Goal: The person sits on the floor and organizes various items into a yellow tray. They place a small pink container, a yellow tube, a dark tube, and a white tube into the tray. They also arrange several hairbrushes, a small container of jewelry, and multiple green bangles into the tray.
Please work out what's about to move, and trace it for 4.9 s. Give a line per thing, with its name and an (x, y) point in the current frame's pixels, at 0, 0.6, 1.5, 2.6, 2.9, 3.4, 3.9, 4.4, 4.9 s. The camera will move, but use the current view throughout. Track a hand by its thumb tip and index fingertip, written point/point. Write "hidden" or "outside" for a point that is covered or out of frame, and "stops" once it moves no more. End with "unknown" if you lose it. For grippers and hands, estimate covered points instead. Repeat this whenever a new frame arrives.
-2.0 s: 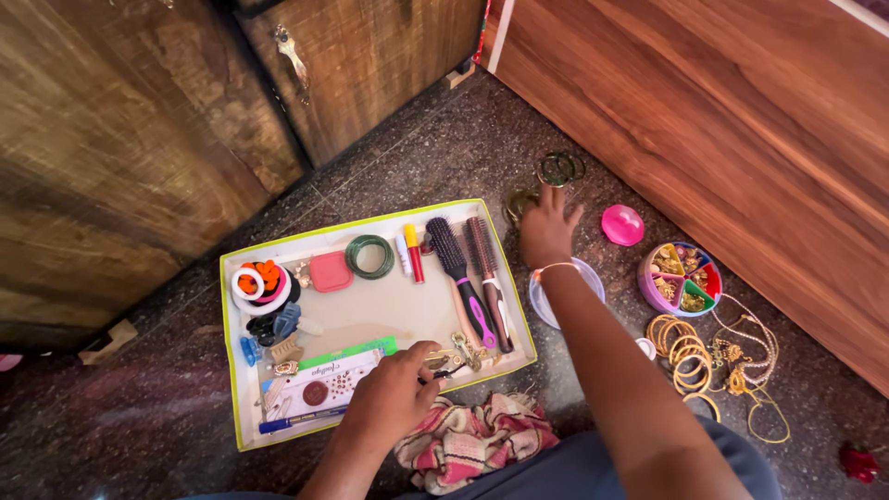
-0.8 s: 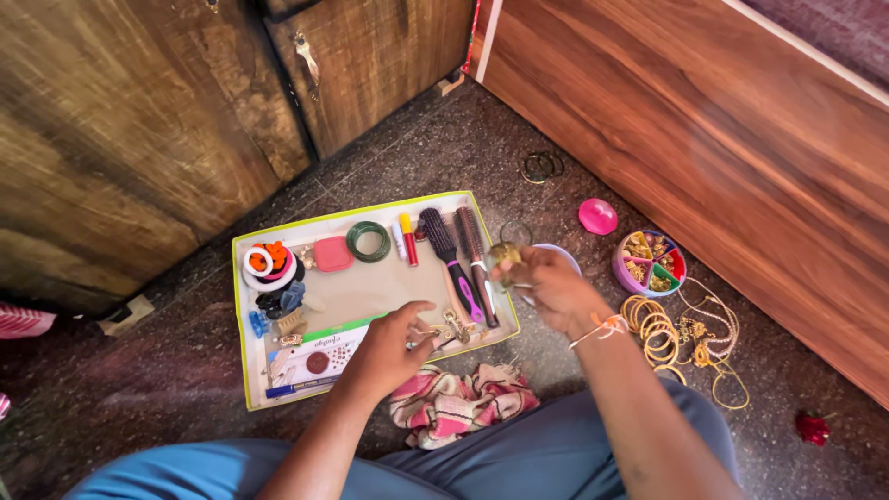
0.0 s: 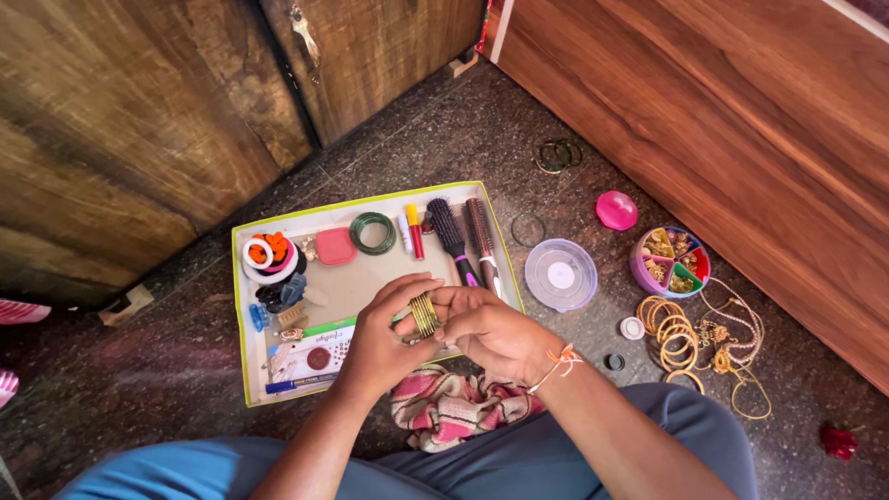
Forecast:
stack of olive-green bangles: (424, 315) (423, 306) (420, 307) (420, 307) (410, 304) (383, 309) (387, 310) (397, 309) (396, 312)
thin olive-green bangle: (528, 229) (534, 224) (568, 223) (432, 303) hidden hidden hidden hidden hidden
left hand: (442, 337)/(437, 283) (444, 322)/(434, 274) (443, 327)/(435, 277) (437, 330)/(430, 269) (435, 322)/(417, 270) (397, 328)/(385, 282) (403, 327)/(390, 281) (423, 326)/(407, 278) (423, 328)/(409, 282)
right hand: (441, 338)/(405, 310) (549, 217)/(544, 208) (569, 235)/(561, 227) (446, 320)/(442, 292) (520, 256)/(522, 243) (602, 246)/(629, 218) (571, 250)/(572, 232) (430, 343)/(415, 298) (486, 279)/(483, 275)

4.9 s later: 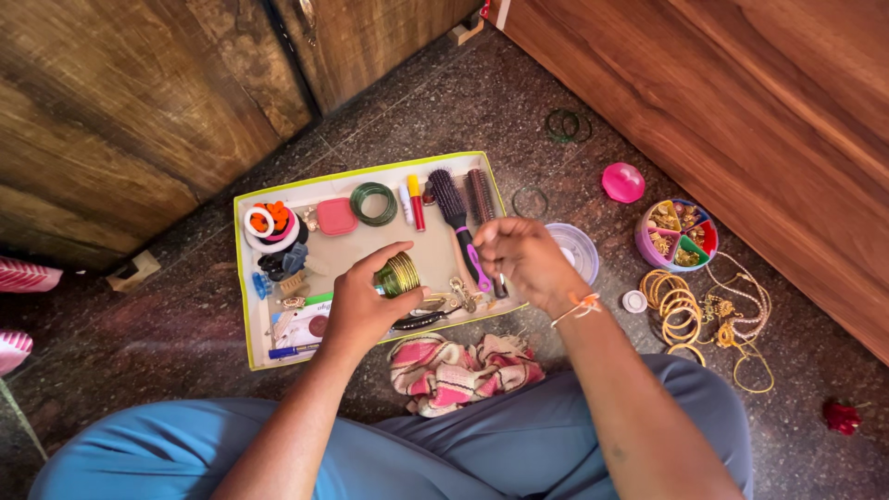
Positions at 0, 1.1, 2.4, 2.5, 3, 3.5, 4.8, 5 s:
stack of olive-green bangles: (397, 275) (363, 267) (359, 253) (360, 252) (346, 243) stops
thin green bangle: (529, 203) (529, 203) (529, 203) (529, 203) (529, 203) (529, 203) (482, 198) (499, 189)
left hand: (424, 292)/(410, 246) (378, 284)/(354, 246) (369, 264)/(357, 230) (368, 264)/(357, 229) (372, 272)/(362, 237) (453, 333)/(457, 324) (436, 290)/(439, 275) (438, 295)/(440, 278)
right hand: (488, 245)/(485, 241) (555, 270)/(549, 237) (566, 256)/(565, 224) (567, 252)/(566, 224) (583, 233)/(575, 217) (541, 218)/(537, 216) (497, 206)/(499, 189) (511, 199)/(508, 183)

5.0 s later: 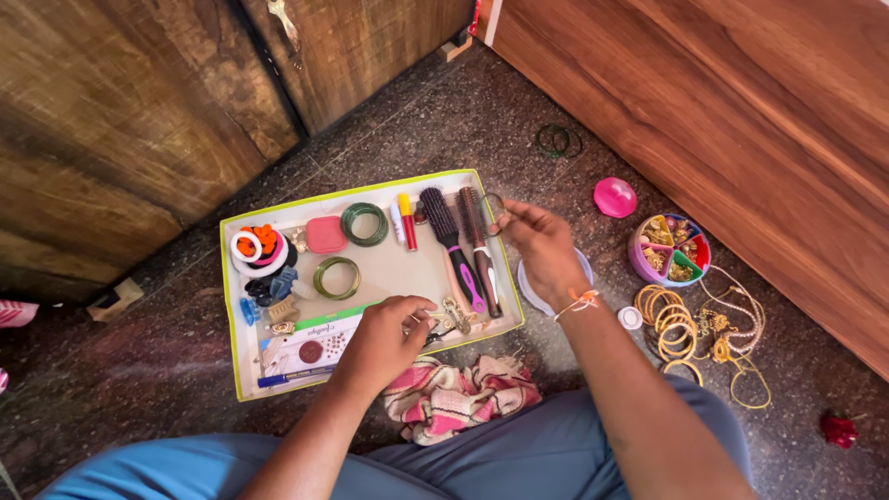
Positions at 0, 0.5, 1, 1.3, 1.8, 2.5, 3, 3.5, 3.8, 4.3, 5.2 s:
thin green bangle: (490, 212) (430, 279) (380, 251) hidden hidden hidden hidden hidden hidden hidden hidden
small bunch of dark green bangles: (557, 140) (557, 140) (557, 140) (557, 140) (557, 140) (557, 140) (557, 140) (552, 162) (553, 192) (539, 174) (405, 271)
left hand: (430, 325)/(432, 308) (416, 301)/(423, 276) (373, 272)/(385, 260) (355, 245)/(364, 236) (363, 244)/(367, 233) (401, 344)/(402, 331) (438, 325)/(443, 316) (441, 324)/(447, 312) (436, 325)/(441, 312) (438, 315)/(440, 297) (424, 285)/(408, 249)
right hand: (503, 224)/(500, 207) (456, 285)/(446, 280) (449, 279)/(438, 265) (459, 275)/(447, 265) (461, 269)/(449, 258) (515, 242)/(506, 230) (543, 208)/(577, 157) (544, 211)/(554, 176) (554, 207)/(553, 196) (543, 186)/(548, 182) (434, 297)/(437, 275)

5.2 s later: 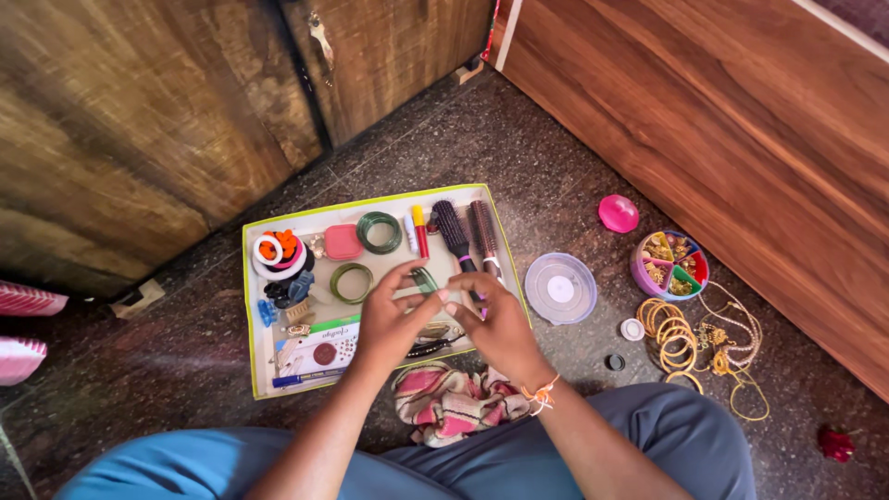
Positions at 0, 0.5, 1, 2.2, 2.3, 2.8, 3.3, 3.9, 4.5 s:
small bunch of dark green bangles: (425, 282) (403, 270) (400, 270) (398, 267) (399, 265) (384, 257) stops
round pink container: (618, 212) (618, 212) (618, 212) (618, 212) (618, 212) (618, 212) (618, 212) (618, 212) (601, 223)
left hand: (441, 297)/(426, 262) (410, 290)/(409, 255) (406, 290)/(407, 258) (399, 283)/(398, 263) (402, 281)/(396, 252) (378, 376)/(373, 339) (407, 345)/(409, 321) (398, 370)/(405, 351) (406, 365)/(408, 351)
right hand: (451, 308)/(454, 287) (461, 296)/(465, 272) (466, 300)/(465, 276) (481, 297)/(473, 277) (493, 291)/(480, 273) (490, 297)/(495, 283) (605, 263)/(603, 249) (615, 258)/(613, 252) (610, 227)/(605, 224)

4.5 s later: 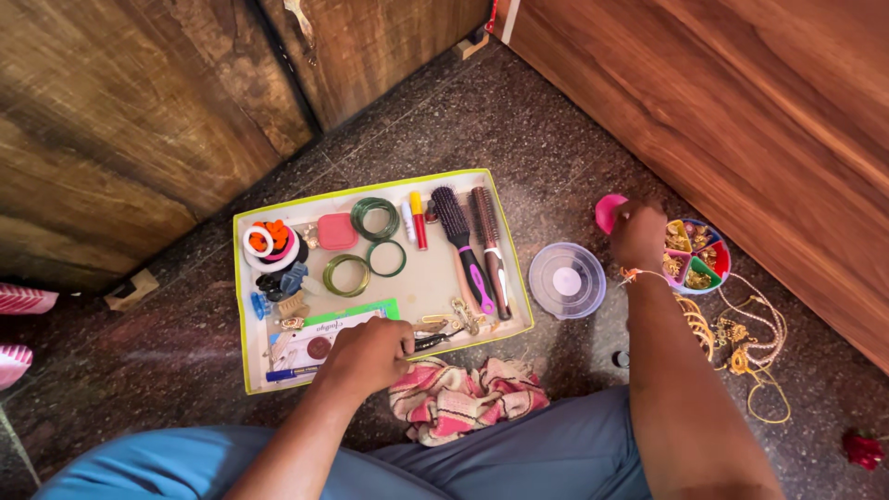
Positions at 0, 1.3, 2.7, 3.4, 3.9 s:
round pink container: (613, 212) (415, 265) stops
small white round jar: (644, 329) (644, 329) (627, 318) (473, 256) hidden
left hand: (403, 365)/(405, 351) (391, 348)/(392, 339) (391, 337)/(388, 330) (403, 339)/(401, 326) (406, 338)/(403, 324)
right hand: (622, 216)/(617, 212) (529, 283)/(542, 268) (631, 325)/(630, 298) (483, 261)/(469, 236) (436, 233)/(432, 230)

